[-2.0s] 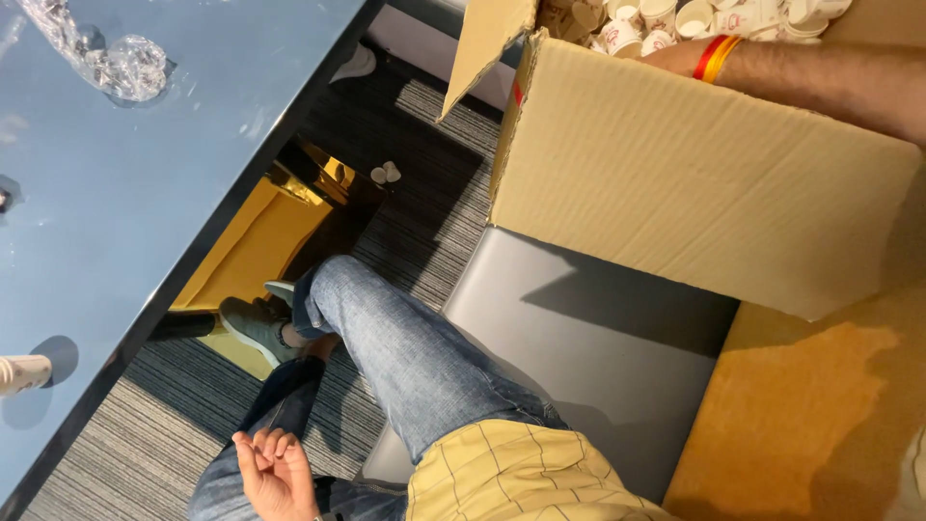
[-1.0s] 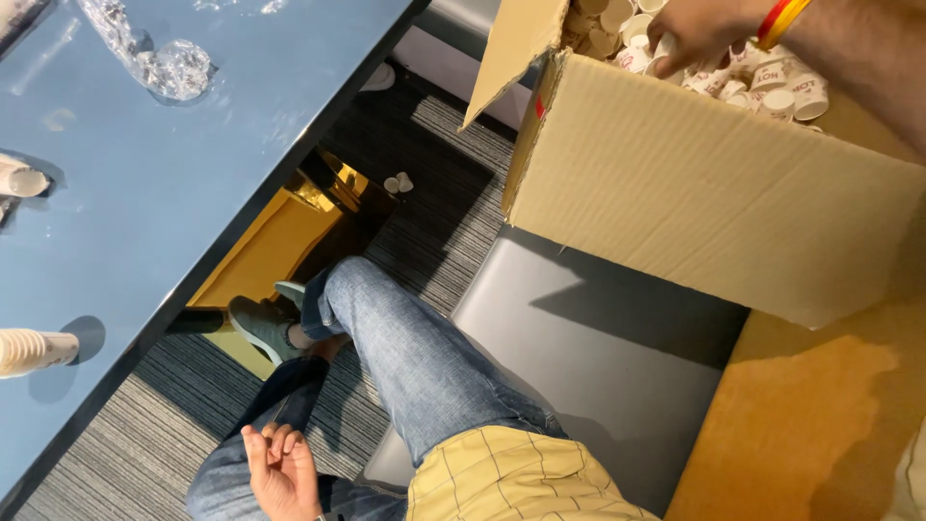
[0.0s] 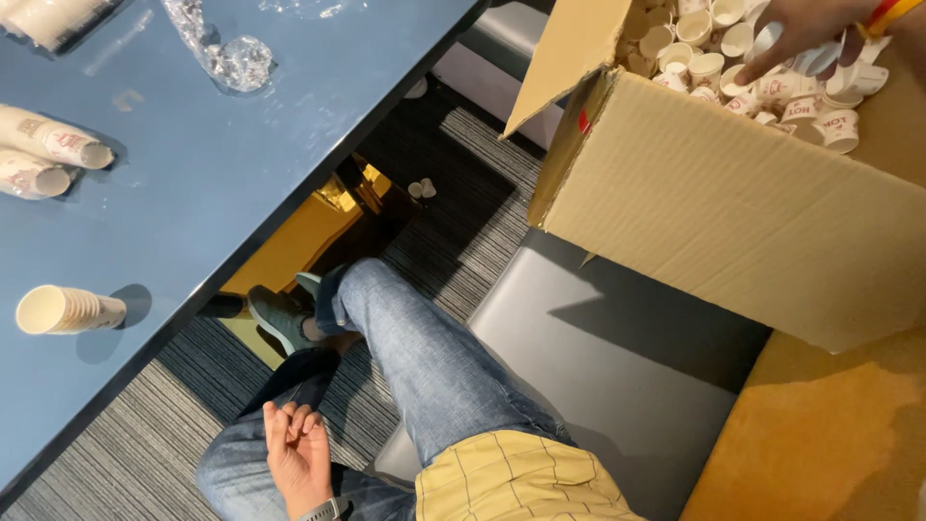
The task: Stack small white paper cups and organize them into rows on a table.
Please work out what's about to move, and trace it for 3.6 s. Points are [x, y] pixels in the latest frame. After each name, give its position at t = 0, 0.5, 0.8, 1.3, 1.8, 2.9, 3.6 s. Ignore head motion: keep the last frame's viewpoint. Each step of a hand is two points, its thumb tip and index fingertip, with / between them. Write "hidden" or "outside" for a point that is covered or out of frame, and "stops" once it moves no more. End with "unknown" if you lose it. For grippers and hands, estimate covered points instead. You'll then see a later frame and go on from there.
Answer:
short stack of white paper cups: [781, 46] [559, 335] [302, 450] [292, 439] [283, 435] [284, 432] [288, 430]
left hand: [279, 414]/[270, 406] [304, 435]/[315, 399] [295, 457]/[318, 399] [303, 430]/[298, 393] [268, 443]/[267, 406] [268, 441]/[277, 403] [271, 440]/[280, 402]
right hand: [748, 76]/[786, 41] [545, 336]/[570, 280] [287, 478]/[298, 454] [297, 457]/[290, 446] outside outside [24, 392]/outside

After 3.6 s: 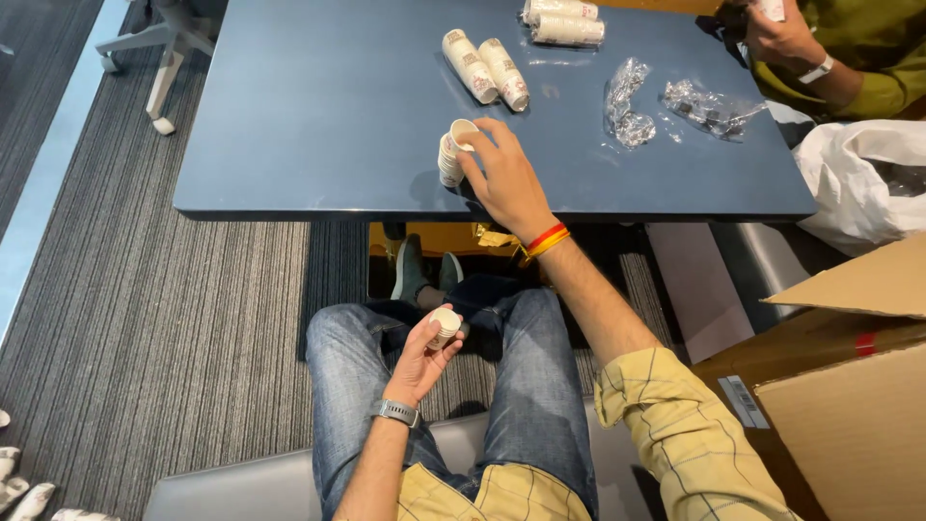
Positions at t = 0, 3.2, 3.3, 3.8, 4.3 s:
short stack of white paper cups: [443, 327] [445, 328] [445, 326] [474, 326] [468, 331]
small bunch of white paper cups: hidden hidden hidden [582, 331] [481, 357]
left hand: [437, 321]/[449, 306] [433, 315]/[452, 306] [434, 313]/[452, 303] [467, 318]/[478, 298] [474, 330]/[487, 307]

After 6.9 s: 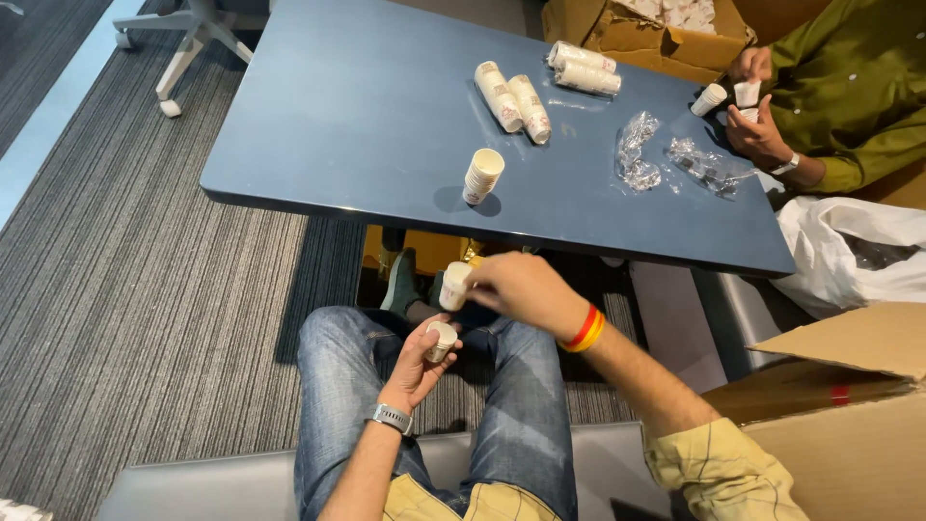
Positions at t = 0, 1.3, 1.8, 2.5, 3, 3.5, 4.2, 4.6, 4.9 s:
tall stack of white paper cups: [482, 175] [482, 175] [482, 175] [482, 175] [482, 175] [482, 175] [482, 175] [482, 175] [476, 237]
left hand: [435, 331]/[449, 316] [439, 332]/[451, 315] [435, 331]/[445, 313] [436, 327]/[447, 314] [437, 327]/[446, 312] [438, 327]/[449, 311] [434, 329]/[445, 308] [441, 330]/[448, 311] [423, 314]/[436, 297]
right hand: [473, 293]/[471, 283] [461, 346]/[457, 332] [515, 169]/[516, 158] [456, 342]/[458, 332] [475, 282]/[480, 275] [491, 196]/[493, 167] [512, 164]/[517, 151] [476, 188]/[493, 133] [469, 256]/[465, 235]

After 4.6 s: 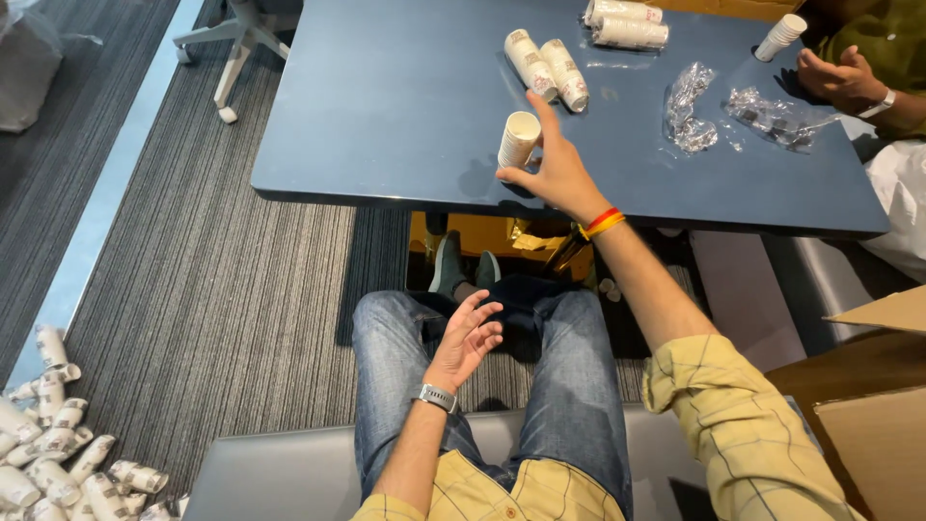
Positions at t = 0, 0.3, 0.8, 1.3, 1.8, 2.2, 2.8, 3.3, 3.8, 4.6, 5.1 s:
tall stack of white paper cups: [517, 143] [509, 216] [494, 331] [494, 326] [494, 325] [496, 325] [499, 326] stops
left hand: [479, 311]/[487, 292] [461, 296]/[474, 279] [473, 292]/[488, 286] [473, 287]/[485, 282] [475, 288]/[485, 281] [480, 291]/[487, 282] [486, 296]/[488, 285] [490, 297]/[490, 286] [493, 300]/[491, 287] [497, 305]/[494, 288] [499, 309]/[496, 290]
right hand: [504, 166]/[519, 106] [502, 236]/[498, 214] [508, 341]/[488, 310] [505, 335]/[485, 308] [503, 329]/[484, 310] [504, 327]/[485, 310] [506, 325]/[487, 307] [509, 323]/[488, 309] [509, 321]/[489, 311] stops

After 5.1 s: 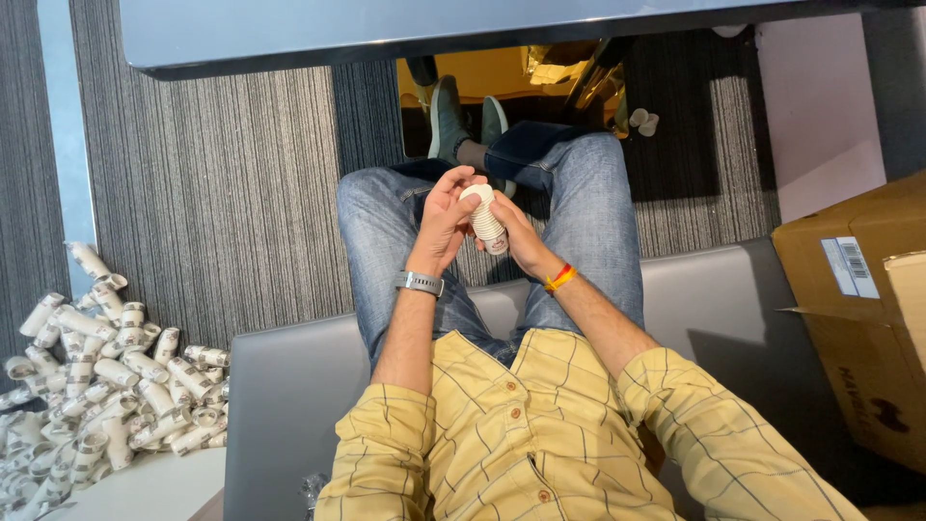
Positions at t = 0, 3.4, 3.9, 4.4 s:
tall stack of white paper cups: [485, 219] outside stops
left hand: [475, 196]/[472, 170] [439, 197]/[455, 190] [438, 195]/[453, 189] [454, 196]/[473, 188]

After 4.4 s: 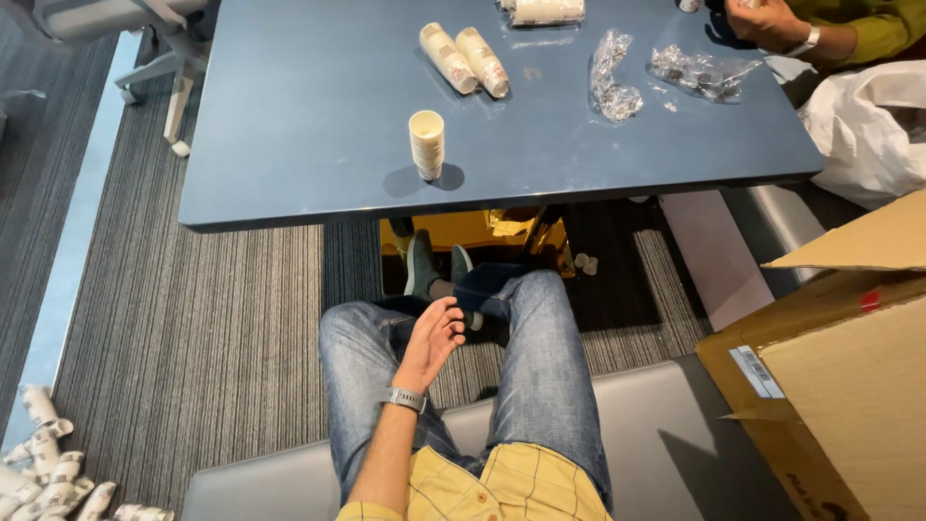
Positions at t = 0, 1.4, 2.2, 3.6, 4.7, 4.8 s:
white paper cup: hidden hidden hidden hidden [392, 282] [382, 227]
left hand: [440, 307]/[455, 301] [410, 306]/[424, 293] stops

